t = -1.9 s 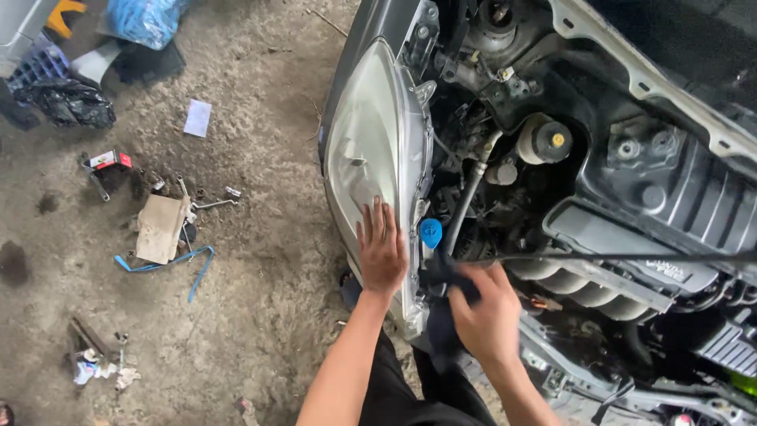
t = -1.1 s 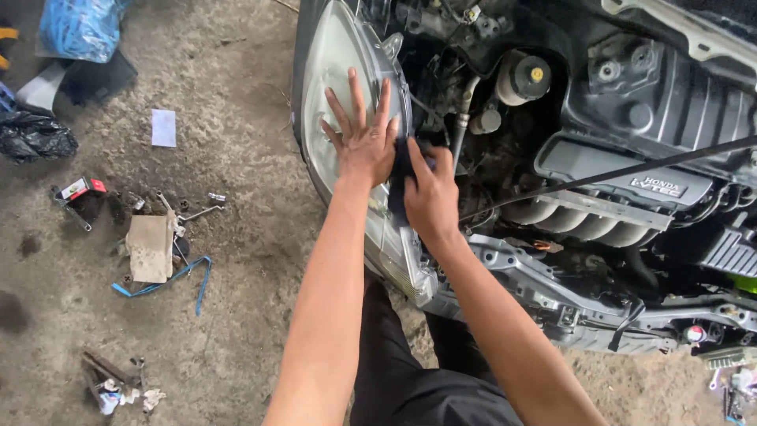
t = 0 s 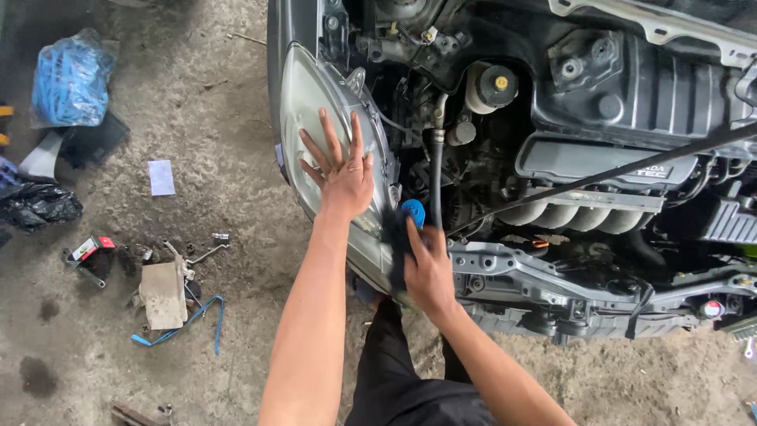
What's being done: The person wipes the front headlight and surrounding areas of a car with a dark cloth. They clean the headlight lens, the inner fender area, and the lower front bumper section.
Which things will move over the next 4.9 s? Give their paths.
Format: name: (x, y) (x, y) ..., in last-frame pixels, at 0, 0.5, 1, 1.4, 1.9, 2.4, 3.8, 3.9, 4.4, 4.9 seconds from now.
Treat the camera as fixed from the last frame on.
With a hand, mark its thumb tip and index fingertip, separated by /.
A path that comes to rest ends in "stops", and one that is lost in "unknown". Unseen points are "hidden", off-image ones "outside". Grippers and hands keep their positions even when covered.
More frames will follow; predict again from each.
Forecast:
dark blue cloth: (396, 243) (418, 267) (420, 265) (410, 258) (414, 277) (425, 253) (415, 244) (416, 245) (415, 268) (422, 244)
left hand: (367, 156)/(355, 113) (384, 193)/(357, 163) (391, 220)/(367, 193) stops
right hand: (409, 256)/(408, 222) (421, 294)/(413, 272) (425, 287)/(419, 264) (412, 284)/(405, 260) (419, 295)/(411, 273) (439, 259)/(423, 242) (413, 246)/(419, 227) (416, 241)/(416, 225) (426, 249)/(424, 231) (420, 249)/(419, 226)

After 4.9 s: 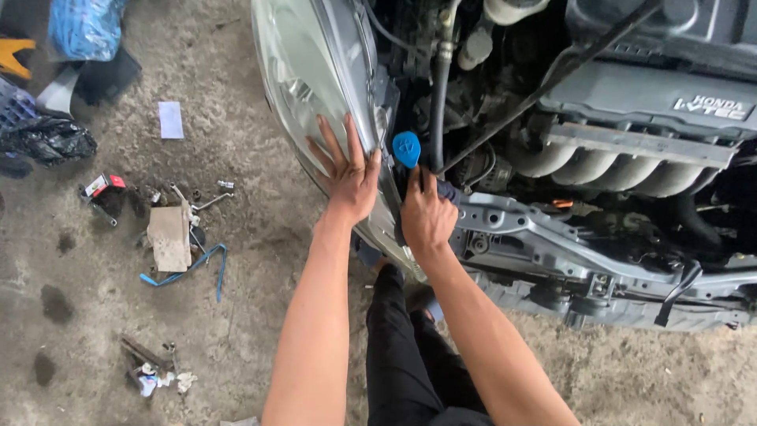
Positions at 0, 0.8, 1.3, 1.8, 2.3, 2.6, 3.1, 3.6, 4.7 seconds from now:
dark blue cloth: (416, 189) (427, 187) (426, 201) (437, 206) (441, 196) (442, 193) (427, 199) (444, 200) (476, 196)
left hand: (377, 148)/(348, 115) (376, 145)/(345, 112) (376, 146)/(347, 112) (378, 147)/(349, 114) (377, 148)/(348, 115) (377, 148)/(347, 114) (378, 148)/(347, 114) (378, 149)/(348, 115) (425, 176)/(434, 148)
right hand: (414, 195)/(415, 167) (421, 186)/(418, 167) (436, 212)/(423, 192) (453, 220)/(439, 200) (422, 219)/(414, 214) (422, 220)/(412, 214) (433, 199)/(426, 185) (455, 210)/(450, 191) (461, 227)/(455, 207)

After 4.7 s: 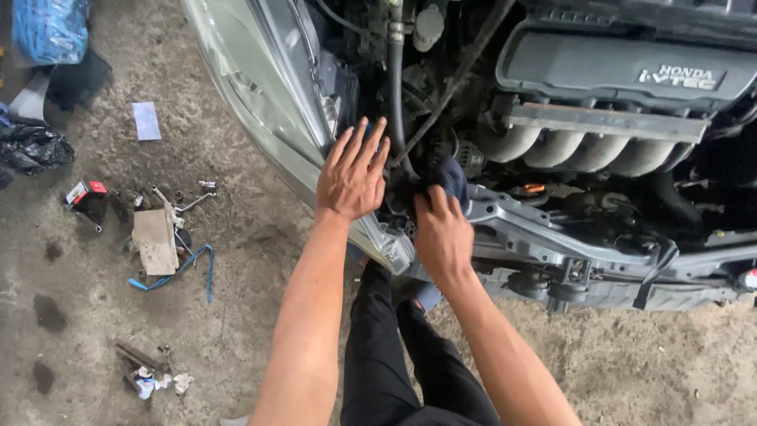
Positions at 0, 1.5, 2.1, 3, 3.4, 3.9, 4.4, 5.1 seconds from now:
dark blue cloth: (440, 186) (445, 218) (522, 194) (534, 207) (518, 202) (479, 184) (481, 192) (540, 217)
left hand: (382, 168)/(390, 138) (385, 171)/(391, 150) (390, 169)/(396, 148) (397, 173)/(397, 150) stops
right hand: (426, 218)/(418, 198) (433, 246)/(431, 232) (530, 209)/(528, 200) (535, 227)/(535, 211) (522, 231)/(519, 206) (478, 206)/(474, 193) (499, 201)/(497, 195) (550, 240)/(548, 219)

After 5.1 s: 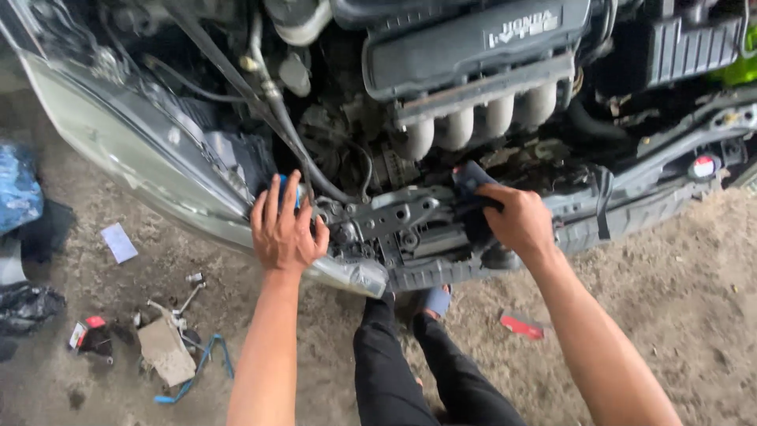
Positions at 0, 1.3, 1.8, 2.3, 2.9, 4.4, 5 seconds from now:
dark blue cloth: (475, 195) (502, 220) (430, 242) (404, 228) (408, 247) (467, 206) (529, 200)
left hand: (317, 216)/(310, 193) (410, 191)/(410, 168) (396, 192)/(412, 174) (396, 191)/(409, 183) (399, 192)/(408, 179) (397, 195)/(407, 183) (477, 172)/(474, 149)
right hand: (493, 212)/(483, 194) (495, 250)/(506, 230) (444, 251)/(448, 236) (403, 246)/(430, 213) (434, 242)/(435, 230) (481, 216)/(504, 185) (529, 216)/(560, 186)

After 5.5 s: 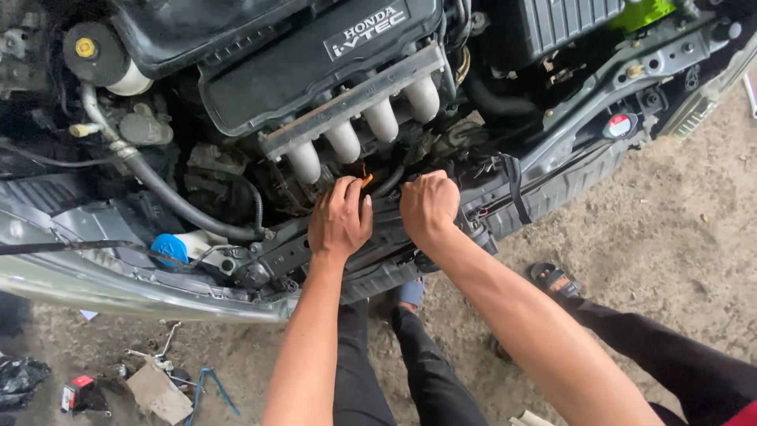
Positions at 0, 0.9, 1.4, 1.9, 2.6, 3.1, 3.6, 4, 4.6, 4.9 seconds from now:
dark blue cloth: (452, 201) (436, 190) outside (315, 17) stops
left hand: (367, 197)/(361, 181) (368, 204)/(362, 186) (373, 207)/(365, 190) (369, 206)/(362, 187) (370, 207)/(359, 180) (415, 181)/(417, 185) (409, 171)/(416, 173) (410, 171)/(411, 179) (415, 176)/(412, 172) (399, 174)/(403, 172)
right hand: (418, 196)/(427, 198) (440, 201)/(442, 206) outside outside (449, 171)/(445, 161) (447, 168)/(444, 159) (438, 159)/(434, 154) (419, 167)/(418, 161) (423, 178)/(416, 168) (427, 165)/(424, 161)

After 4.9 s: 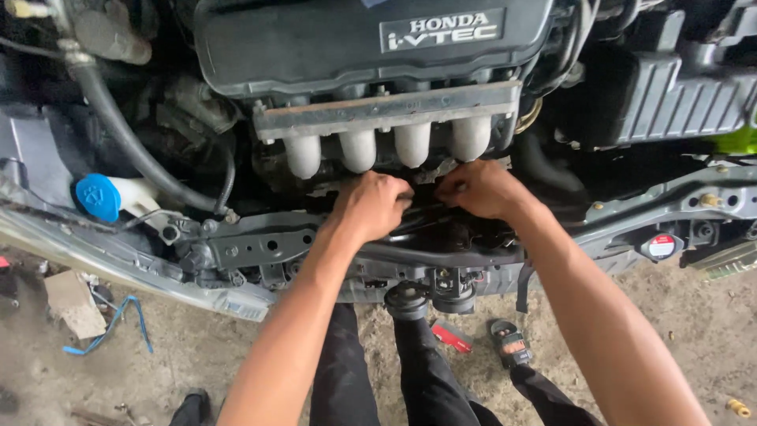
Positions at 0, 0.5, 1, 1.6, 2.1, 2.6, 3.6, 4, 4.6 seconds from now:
black-handled screwdriver: hidden hidden hidden hidden hidden hidden outside outside (537, 225)
left hand: (406, 204)/(411, 202) (417, 219)/(410, 216) (434, 213)/(433, 206) (434, 209)/(446, 203) (450, 194)/(447, 208) (454, 200)/(456, 200) (536, 101)/(533, 89) (542, 112)/(549, 90) (451, 207)/(432, 215)
right hand: (441, 202)/(438, 195) (448, 200)/(450, 191) (455, 202)/(453, 199) (464, 201)/(455, 194) (476, 201)/(476, 199) (494, 195)/(509, 198) outside outside/(740, 88) (552, 254)/(562, 233)

